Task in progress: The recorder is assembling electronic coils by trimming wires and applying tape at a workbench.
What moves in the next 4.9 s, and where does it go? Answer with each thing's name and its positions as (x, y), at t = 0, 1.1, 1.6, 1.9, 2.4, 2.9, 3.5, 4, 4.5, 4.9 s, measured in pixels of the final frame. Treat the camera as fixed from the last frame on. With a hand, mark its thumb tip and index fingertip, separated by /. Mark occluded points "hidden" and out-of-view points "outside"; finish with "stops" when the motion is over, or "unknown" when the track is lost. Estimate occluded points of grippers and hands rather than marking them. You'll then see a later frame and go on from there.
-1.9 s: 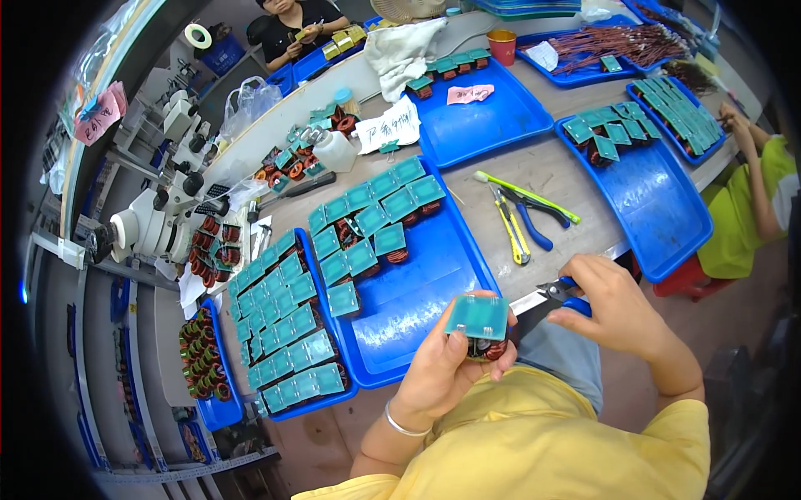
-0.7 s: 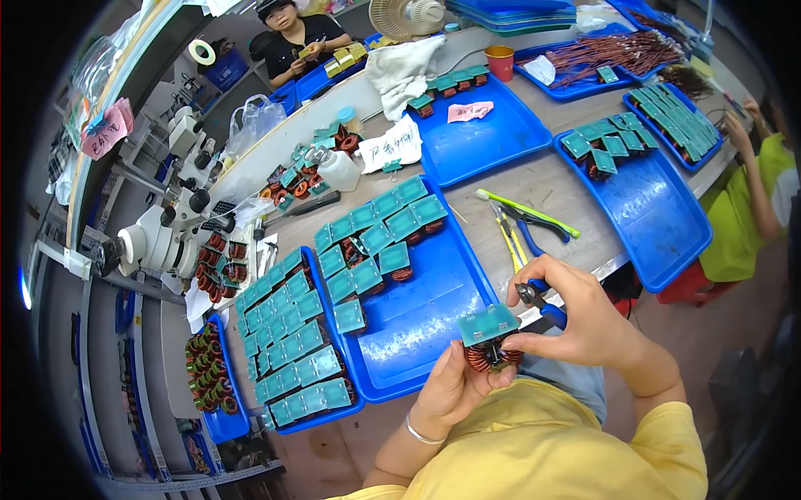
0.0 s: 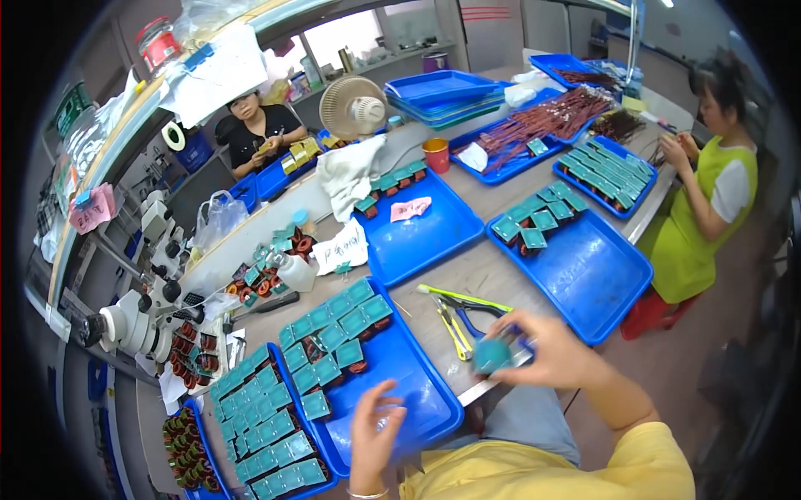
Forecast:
blue-handled wire cutters: (519, 341) (554, 238) (537, 226) (528, 219) (551, 245) (525, 314) (491, 365) (468, 418) (475, 431) (482, 434)
copper coil with teal board: (494, 355) (543, 251) (543, 258) (543, 258) (541, 251) (529, 263) stops
copper coil with teal board: (315, 405) (315, 405) (315, 405) (315, 405) (312, 403) (348, 405) (394, 414) (406, 418) (412, 432) (420, 438)
left hand: (403, 411)/(392, 385) (331, 412)/(299, 393) (331, 412)/(300, 395) (329, 410)/(298, 392) (328, 410)/(291, 391) (343, 418)/(337, 377) (396, 427)/(399, 384) (420, 439)/(408, 389) (455, 450)/(399, 401) (465, 459)/(409, 410)
right hand: (497, 381)/(498, 336) (541, 259)/(551, 231) (518, 241)/(532, 216) (515, 233)/(538, 214) (536, 264)/(554, 244) (512, 320)/(513, 306) (485, 380)/(479, 360) (463, 445)/(468, 398) (473, 455)/(483, 408) (479, 458)/(487, 411)

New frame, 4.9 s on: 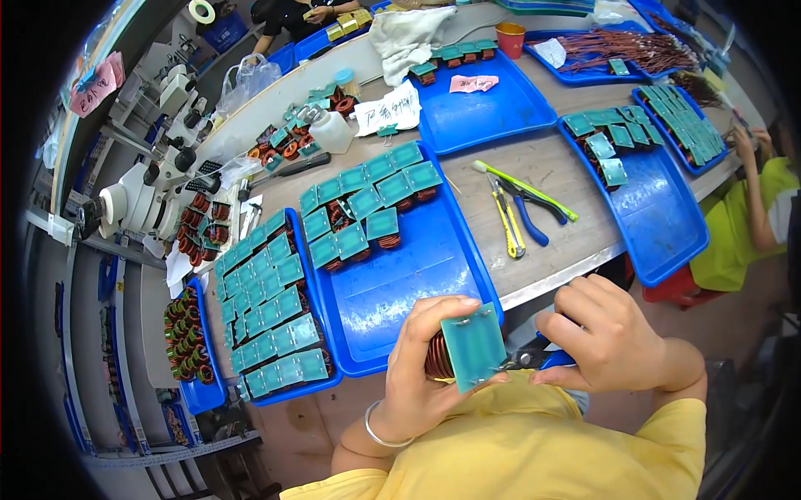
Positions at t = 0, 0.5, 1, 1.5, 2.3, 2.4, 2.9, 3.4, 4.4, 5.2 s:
blue-handled wire cutters: (539, 356) (544, 343) (550, 325) (547, 332) (539, 330) (539, 331) (535, 330) (527, 342) (582, 305) (553, 297)
copper coil with teal board: (471, 347) (484, 337) (489, 362) (490, 372) (498, 361) (499, 362) (497, 359) (480, 324) (473, 324) (457, 304)
left hand: (511, 383)/(466, 306) (513, 369)/(485, 296) (521, 395)/(493, 318) (526, 408)/(499, 329) (528, 395)/(506, 322) (528, 395)/(505, 322) (525, 392)/(506, 322) (507, 362)/(476, 289) (433, 331)/(501, 298) (488, 336)/(429, 281)
right hand: (528, 387)/(552, 327) (530, 374)/(551, 322) (535, 354)/(565, 299) (536, 360)/(569, 303) (524, 361)/(556, 302) (529, 356)/(557, 308) (523, 358)/(557, 312) (520, 370)/(549, 320) (549, 343)/(572, 289) (545, 321)/(549, 287)

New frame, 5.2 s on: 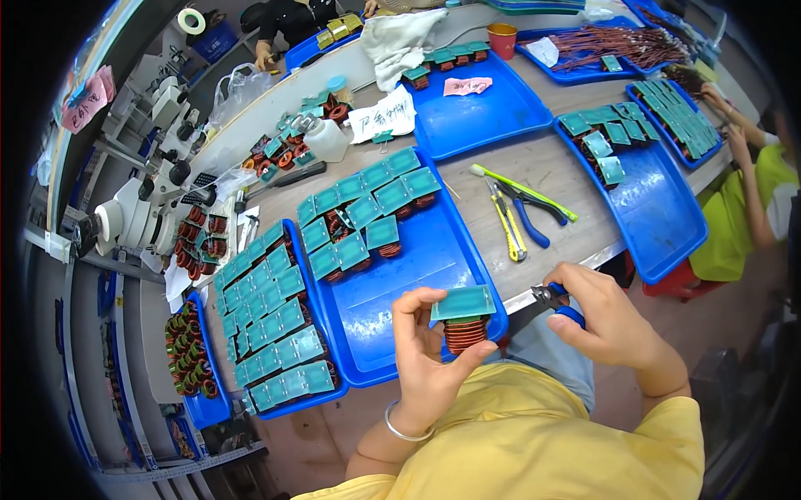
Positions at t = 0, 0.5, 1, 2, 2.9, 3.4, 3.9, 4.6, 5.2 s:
blue-handled wire cutters: (558, 301) (555, 305) (561, 342) (581, 307) (575, 304) (571, 303) (558, 297) (547, 292) (553, 300)
copper coil with teal board: (463, 312) (458, 318) (482, 332) (422, 311) (443, 298) (443, 312) (424, 317) (196, 235) (208, 223)
left hand: (496, 343)/(434, 290) (497, 345)/(430, 292) (514, 387)/(453, 318) (433, 340)/(466, 284) (437, 334)/(463, 283) (412, 324)/(458, 285) (408, 314)/(465, 290) (213, 237)/(191, 234) (218, 234)/(197, 224)
right hand: (551, 325)/(554, 291) (547, 327)/(552, 296) (537, 390)/(496, 309) (555, 351)/(524, 287) (549, 347)/(522, 292) (548, 345)/(520, 299) unknown

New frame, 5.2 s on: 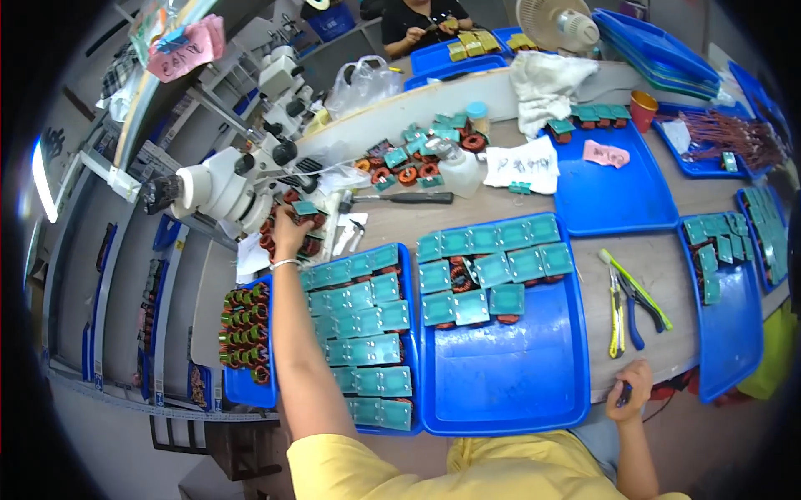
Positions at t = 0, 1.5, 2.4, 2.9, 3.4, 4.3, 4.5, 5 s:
blue-handled wire cutters: (625, 394) (664, 423) (653, 432) (613, 443) (612, 461) (622, 435) (615, 442) (602, 452)
copper coil with teal board: (471, 309) (602, 437) (572, 434) (564, 437) (563, 455) (566, 459) (565, 470) (569, 468)
left hand: (311, 223)/(290, 207) (570, 454)/(584, 400) (570, 453)/(589, 397) (587, 470)/(577, 388) (585, 488)/(571, 421) (578, 488)/(581, 433) (577, 495)/(586, 440) (580, 499)/(586, 444)
right hand: (619, 382)/(622, 376) (603, 453)/(637, 402) (599, 451)/(624, 414) (595, 468)/(620, 425) (596, 484)/(639, 440) (604, 461)/(645, 426) (599, 463)/(645, 428) (586, 474)/(634, 438)

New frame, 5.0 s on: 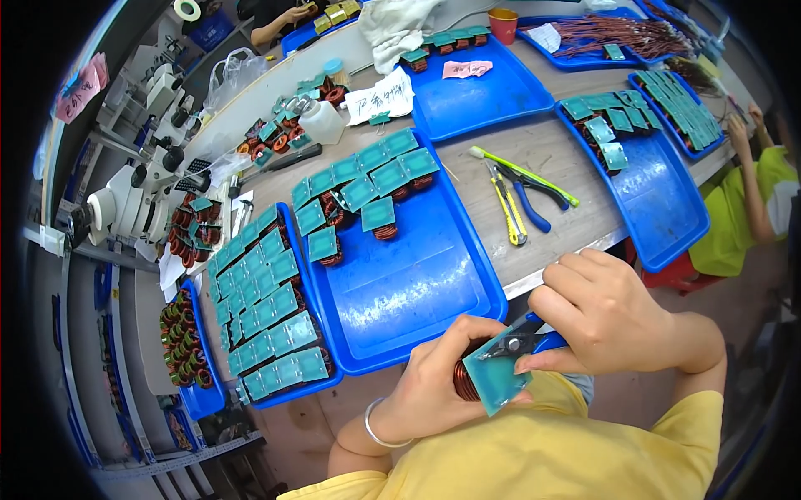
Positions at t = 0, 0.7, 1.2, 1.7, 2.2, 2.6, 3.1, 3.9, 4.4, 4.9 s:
blue-handled wire cutters: (526, 339) (538, 322) (533, 325) (572, 270) (664, 149) (646, 154) (640, 134) (634, 119) (665, 114) (660, 121)
copper coil with teal board: (494, 370) (484, 370) (488, 370) (480, 316) (642, 152) (633, 147) (624, 155) stops
copper coil with teal board: (379, 217) (379, 217) (379, 217) (379, 217) (379, 217) (383, 210) (439, 236) (462, 245) stops
left hand: (531, 408)/(501, 335) (522, 407)/(491, 331) (521, 389)/(491, 327) (462, 340)/(497, 269) (387, 256)/(348, 222) (407, 221)/(374, 198) (413, 254)/(402, 228) (432, 266)/(424, 241) stops
right hand: (517, 371)/(561, 313) (527, 355)/(566, 295) (526, 355)/(561, 298) (532, 325)/(548, 272) (633, 164)/(652, 153) (634, 154)/(650, 146) (628, 138)/(631, 139) (622, 123)/(641, 116) (652, 109)/(667, 114) (650, 118)/(660, 121)

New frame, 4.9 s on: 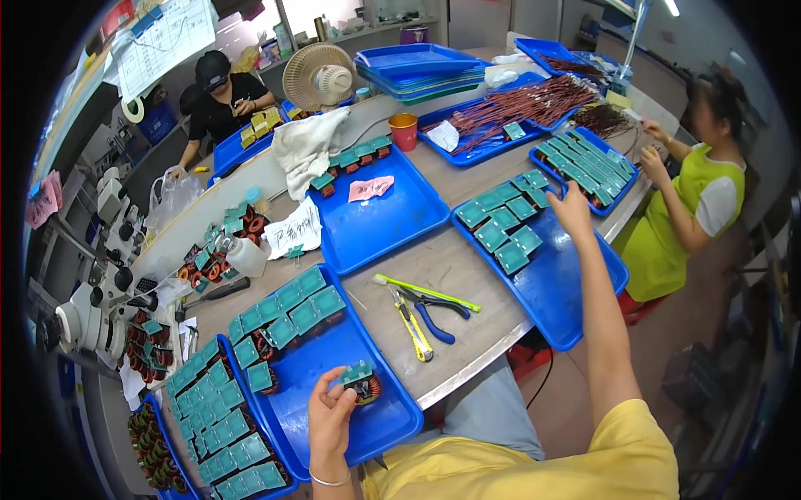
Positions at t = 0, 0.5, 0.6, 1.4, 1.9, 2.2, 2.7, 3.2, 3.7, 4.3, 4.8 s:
blue-handled wire cutters: (561, 191) (539, 234) (551, 228) (569, 189) (492, 388) (478, 414) (472, 422) (485, 397) (497, 390) (482, 403) (464, 410)
copper coil with teal board: (527, 240) (528, 241) (538, 238) (549, 194) (522, 219) stops
copper coil with teal board: (360, 380) (354, 381) (349, 384) (340, 379) (337, 384) (335, 392) (332, 411) (335, 448) (347, 451) (351, 460) (338, 436)
left hand: (351, 391)/(344, 371) (354, 389)/(346, 367) (348, 390)/(341, 369) (340, 381)/(343, 363) (336, 384)/(342, 364) (336, 385)/(341, 365) (347, 403)/(363, 369) (363, 459)/(393, 402) (357, 461)/(406, 402) (387, 481)/(393, 408) (401, 446)/(356, 383)
right hand: (549, 193)/(561, 191) (533, 254)/(534, 222) (540, 250)/(547, 221) (563, 199)/(563, 181) (501, 393)/(470, 360) (491, 412)/(456, 385) (480, 425)/(446, 405) (474, 394)/(468, 392) (484, 391)/(487, 389) (475, 424)/(462, 391) (457, 428)/(450, 402)

